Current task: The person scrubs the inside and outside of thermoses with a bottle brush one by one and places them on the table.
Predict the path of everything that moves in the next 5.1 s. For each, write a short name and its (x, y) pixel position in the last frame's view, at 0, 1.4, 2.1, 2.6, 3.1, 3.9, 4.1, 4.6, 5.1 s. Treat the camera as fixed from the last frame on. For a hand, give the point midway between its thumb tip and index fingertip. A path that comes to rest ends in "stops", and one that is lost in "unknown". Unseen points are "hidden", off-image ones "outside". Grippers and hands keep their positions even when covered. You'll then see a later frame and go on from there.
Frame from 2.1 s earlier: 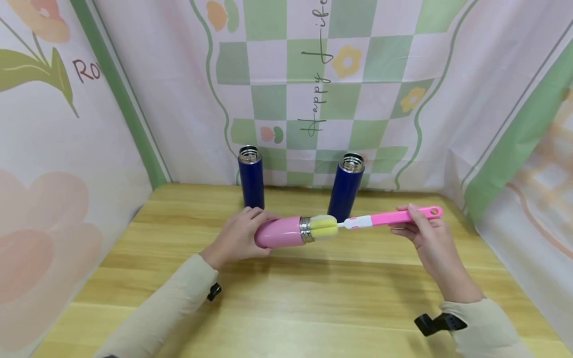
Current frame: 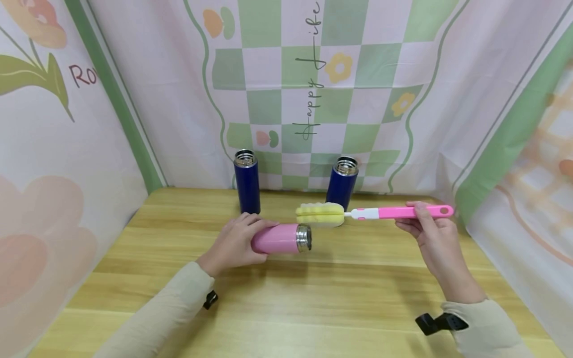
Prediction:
pink thermos: (279, 239) (277, 231) (278, 236) (279, 241) (280, 241) (277, 229) (276, 227) (268, 232) (267, 236)
pink-handled bottle brush with yellow sponge: (373, 213) (375, 229) (372, 229) (373, 219) (374, 214) (377, 218) (377, 218) (377, 217) (373, 215)
left hand: (285, 240) (283, 234) (284, 238) (286, 241) (286, 241) (285, 232) (284, 231) (284, 227) (282, 224)

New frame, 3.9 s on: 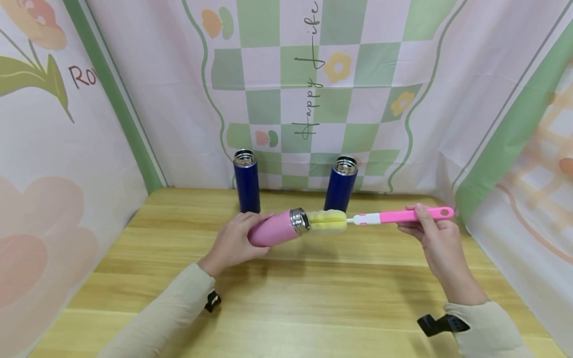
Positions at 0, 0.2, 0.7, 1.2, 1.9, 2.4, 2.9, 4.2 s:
pink thermos: (277, 229) (275, 227) (267, 232) (266, 236) (272, 236) (269, 228) (267, 225) (273, 236)
pink-handled bottle brush with yellow sponge: (376, 218) (376, 218) (376, 216) (372, 215) (364, 213) (355, 225) (352, 242) (363, 215)
left hand: (284, 231) (283, 231) (284, 226) (282, 223) (282, 219) (274, 210) (270, 208) (278, 216)
right hand: (422, 208) (422, 208) (423, 208) (422, 209) (413, 209) (402, 216) (400, 223) (411, 206)

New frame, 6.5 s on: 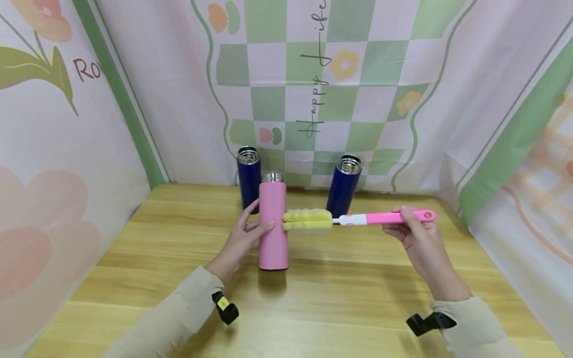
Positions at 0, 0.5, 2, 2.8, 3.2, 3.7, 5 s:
pink thermos: (273, 223) (273, 221) (272, 230) (274, 235) (277, 232) (278, 229) (268, 221)
pink-handled bottle brush with yellow sponge: (360, 220) (359, 230) (358, 226) (367, 211) (371, 205) (368, 210) (355, 241)
left hand: (278, 210) (277, 209) (281, 217) (285, 221) (284, 218) (283, 216) (270, 211)
right hand: (409, 211) (407, 217) (406, 212) (417, 205) (420, 204) (417, 206) (402, 222)

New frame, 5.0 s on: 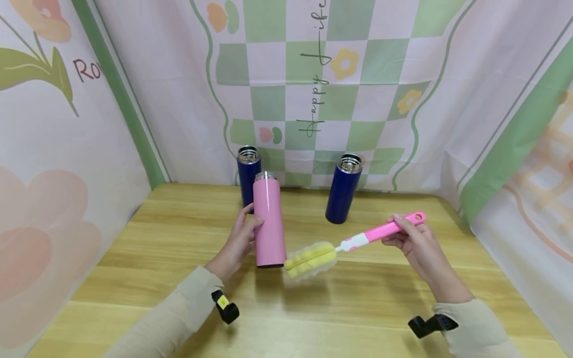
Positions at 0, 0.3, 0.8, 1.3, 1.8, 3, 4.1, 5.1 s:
pink thermos: (269, 221) (269, 223) (271, 227) (277, 233) (278, 228) (269, 217) stops
pink-handled bottle brush with yellow sponge: (355, 241) (354, 240) (356, 230) (369, 205) (374, 203) (358, 226) (356, 247) (342, 248)
left hand: (270, 211) (275, 213) (279, 218) (284, 219) (282, 215) (270, 209) stops
right hand: (403, 221) (401, 220) (404, 214) (418, 204) (425, 202) (408, 216) (404, 226) (387, 228)

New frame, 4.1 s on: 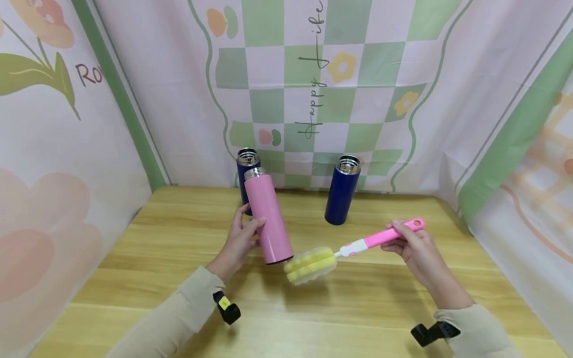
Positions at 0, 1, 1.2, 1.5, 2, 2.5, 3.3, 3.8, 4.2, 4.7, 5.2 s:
pink thermos: (268, 217) (269, 217) (269, 217) (267, 217) (268, 217) (271, 217) (270, 218) (271, 218) (273, 216) (276, 210) (285, 193)
pink-handled bottle brush with yellow sponge: (355, 247) (340, 248) (347, 246) (349, 246) (347, 245) (336, 249) (344, 246) (351, 248) (353, 248) (357, 250) (358, 249)
left hand: (269, 210) (271, 211) (270, 210) (270, 211) (271, 211) (273, 211) (273, 211) (275, 212) (283, 214) (288, 209) (295, 193)
right hand: (402, 226) (385, 228) (392, 227) (395, 226) (394, 225) (382, 226) (389, 224) (395, 227) (399, 228) (401, 229) (403, 230)

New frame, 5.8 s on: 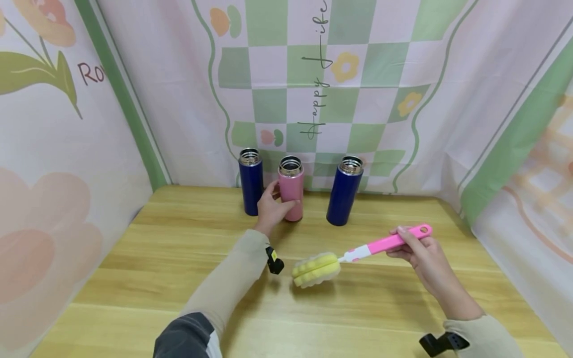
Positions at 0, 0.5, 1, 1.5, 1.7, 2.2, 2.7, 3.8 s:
pink-handled bottle brush with yellow sponge: (362, 252) (364, 251) (368, 250) (370, 247) (372, 247) (377, 247) (380, 248) (389, 255)
left hand: (302, 190) (302, 188) (303, 188) (302, 189) (302, 189) (302, 187) (317, 195) (354, 190)

